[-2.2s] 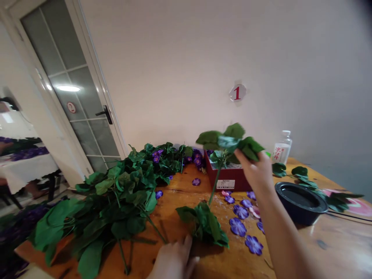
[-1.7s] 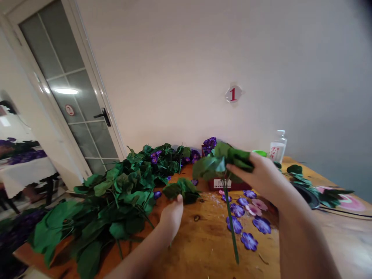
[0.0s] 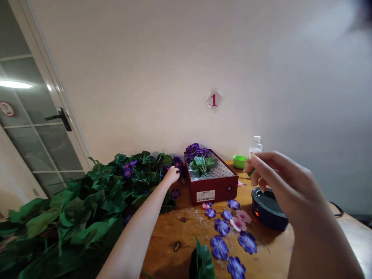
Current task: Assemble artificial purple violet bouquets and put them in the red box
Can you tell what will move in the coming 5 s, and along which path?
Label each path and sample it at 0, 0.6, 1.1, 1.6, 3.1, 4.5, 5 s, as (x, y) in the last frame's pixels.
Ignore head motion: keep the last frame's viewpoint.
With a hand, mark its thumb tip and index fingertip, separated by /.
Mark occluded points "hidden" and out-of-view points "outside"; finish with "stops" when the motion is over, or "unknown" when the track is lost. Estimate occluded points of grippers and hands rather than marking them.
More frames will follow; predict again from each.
green leafy bouquet stem: (201, 263) (201, 263) (201, 263) (201, 263) (198, 254) (152, 214) (151, 213)
purple violet flower sprig: (178, 167) (175, 164) (204, 181) (147, 178) (258, 182) hidden (269, 183)
left hand: (187, 170)/(185, 168) (166, 161)/(168, 153) (186, 186)/(185, 172) (174, 182)/(175, 206) (226, 240)/(220, 243) (188, 202)/(185, 210) (186, 201)/(183, 208)
right hand: (253, 159)/(247, 168) (203, 171)/(208, 151) (210, 164)/(205, 166) (198, 187)/(189, 174) (250, 162)/(254, 172) (259, 181)/(264, 189) (259, 179)/(266, 187)

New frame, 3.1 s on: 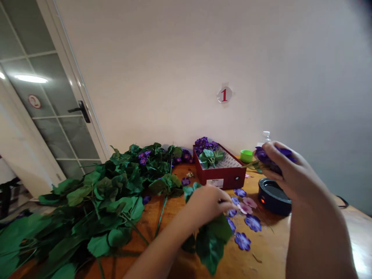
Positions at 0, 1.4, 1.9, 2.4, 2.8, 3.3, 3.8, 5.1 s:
green leafy bouquet stem: (208, 229) (170, 193) (169, 192) (170, 192) (169, 191) (169, 190) (170, 192) (177, 194)
purple violet flower sprig: (270, 158) hidden (276, 171) (265, 170) (246, 167) (244, 167) (245, 167) (236, 172)
left hand: (237, 212)/(232, 215) (207, 178)/(204, 185) (206, 177)/(202, 184) (207, 176)/(203, 184) (212, 184)/(204, 191) (214, 184)/(204, 193) (214, 184)/(205, 191) (208, 185)/(208, 190)
right hand: (263, 145)/(266, 155) (266, 171)/(271, 179) (266, 169)/(273, 177) unknown

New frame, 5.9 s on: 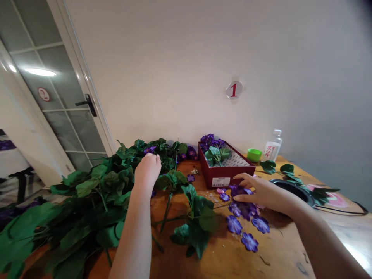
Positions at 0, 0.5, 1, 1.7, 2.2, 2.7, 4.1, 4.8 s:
purple violet flower sprig: (150, 150) (151, 151) (149, 132) (242, 164) (234, 151) (263, 174) (276, 181) hidden
left hand: (160, 155)/(162, 163) (165, 156)/(160, 153) (157, 140)/(155, 136) (225, 165)/(225, 163) (215, 157)/(214, 175) (244, 179)/(236, 202) (247, 182)/(242, 205) (206, 203)/(204, 203)
right hand: (236, 193)/(234, 179) (241, 183)/(237, 177) (243, 180)/(240, 176) (244, 162)/(244, 151) (252, 162)/(244, 146) (247, 173)/(236, 169) (269, 157)/(270, 170) (280, 171)/(284, 179)

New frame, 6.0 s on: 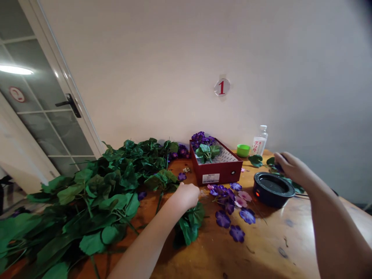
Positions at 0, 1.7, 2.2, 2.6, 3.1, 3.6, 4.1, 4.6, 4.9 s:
green leafy bouquet stem: (188, 219) (213, 183) (207, 189) (190, 182) (190, 190) (181, 198) stops
purple violet flower sprig: (224, 198) (211, 126) (300, 196) (253, 200) (247, 194) (236, 193) (239, 194) stops
purple violet flower sprig: hidden (286, 162) (339, 148) (304, 158) (259, 171) (306, 155) (286, 162) (272, 166) (295, 152)
left hand: (196, 198)/(196, 201) (203, 166)/(203, 169) (221, 189)/(216, 187) (213, 186)/(202, 187) (211, 185)/(201, 187) (203, 189)/(194, 194) stops

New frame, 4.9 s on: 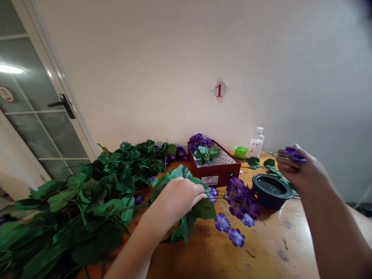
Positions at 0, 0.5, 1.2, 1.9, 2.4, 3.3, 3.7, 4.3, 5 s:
green leafy bouquet stem: (182, 202) (186, 219) (184, 220) (179, 215) (183, 212) (183, 211) (183, 212) (185, 217) (184, 216)
purple violet flower sprig: (242, 200) (247, 209) (247, 209) (244, 196) (240, 202) (241, 200) (243, 201) (247, 206) (247, 206)
purple violet flower sprig: (293, 154) (250, 175) (251, 177) (303, 161) (285, 171) (286, 163) (287, 159) (249, 175) (248, 175)
left hand: (205, 195)/(195, 200) (209, 200)/(201, 205) (206, 198)/(199, 203) (202, 193)/(192, 198) (203, 194)/(194, 199) (203, 192)/(193, 198) (204, 193)/(194, 199) (206, 196)/(201, 200) (205, 195)/(199, 199)
right hand: (285, 144)/(289, 154) (240, 157)/(244, 165) (241, 155)/(244, 165) (291, 143)/(287, 154) (280, 160)/(283, 169) (270, 161)/(277, 166) (286, 145)/(291, 160) (241, 156)/(246, 166) (241, 155)/(245, 166)

